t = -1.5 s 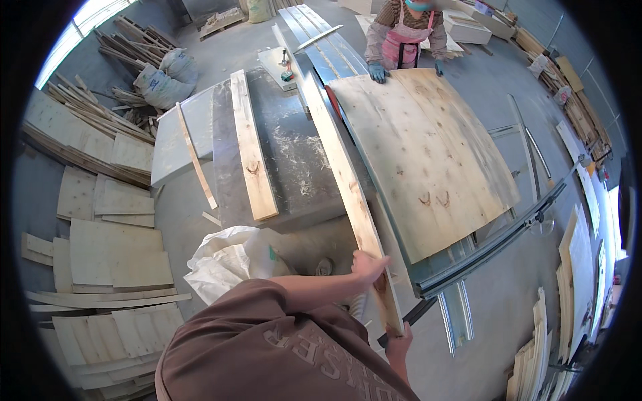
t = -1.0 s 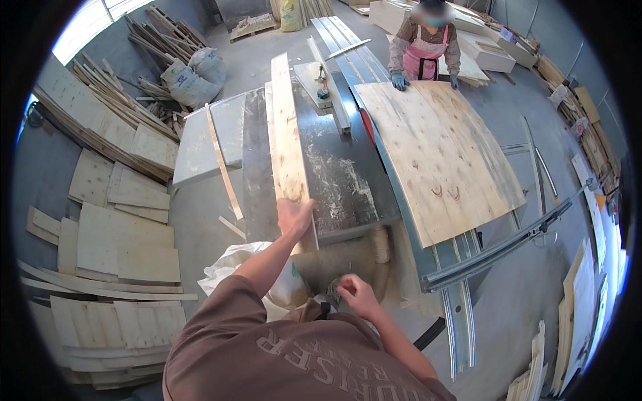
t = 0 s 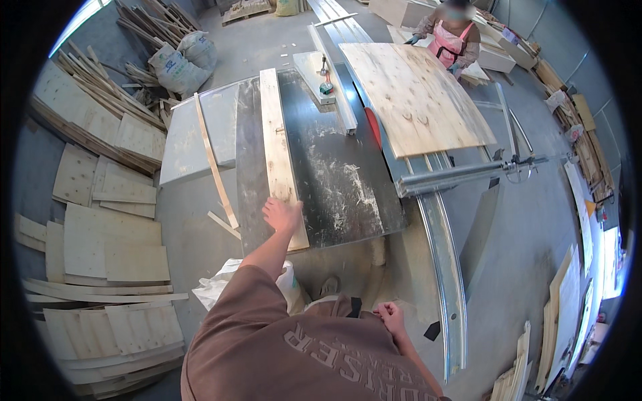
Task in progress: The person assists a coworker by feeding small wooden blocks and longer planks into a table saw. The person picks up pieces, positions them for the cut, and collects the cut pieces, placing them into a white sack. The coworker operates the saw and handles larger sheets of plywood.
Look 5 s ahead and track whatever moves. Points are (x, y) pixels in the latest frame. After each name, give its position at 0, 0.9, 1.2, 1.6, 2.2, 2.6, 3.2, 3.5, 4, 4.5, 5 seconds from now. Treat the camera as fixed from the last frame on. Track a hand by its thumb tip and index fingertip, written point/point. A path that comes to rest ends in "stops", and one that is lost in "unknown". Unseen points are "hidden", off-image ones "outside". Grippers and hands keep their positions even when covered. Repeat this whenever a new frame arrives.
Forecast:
left hand: (299, 205)/(275, 203) (303, 213)/(278, 208) (304, 218)/(272, 205) (353, 266)/(344, 247) (358, 288)/(351, 269) stops

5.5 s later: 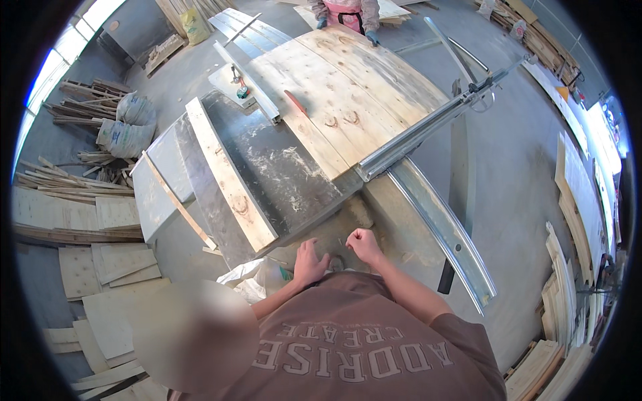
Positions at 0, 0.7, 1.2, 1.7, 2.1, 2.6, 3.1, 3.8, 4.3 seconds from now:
long pale plywood strip: hidden (290, 121) (290, 121) (290, 121) (308, 142) (329, 162) (353, 186) (331, 188) (214, 158)
right hand: (348, 236)/(350, 243) (345, 232)/(346, 237) (347, 245)/(349, 251) (351, 244)/(352, 249) (363, 228)/(368, 232) (392, 240)/(392, 245) (412, 273)/(411, 273) (405, 313)/(413, 311) (341, 294)/(344, 285)

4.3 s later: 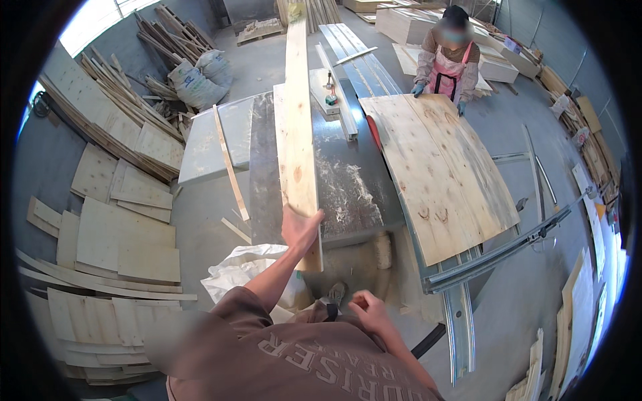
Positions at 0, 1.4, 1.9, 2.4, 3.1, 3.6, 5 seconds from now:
long pale plywood strip: (298, 140) (285, 151) (286, 152) stops
left hand: (320, 213)/(292, 207) (304, 203)/(278, 197) (307, 207)/(278, 196) (357, 242)/(342, 221) (363, 271)/(355, 248) stops
right hand: (351, 305)/(356, 299) (381, 298)/(383, 301) (380, 296)/(382, 299) (377, 291)/(379, 293) (373, 289)/(376, 290) stops

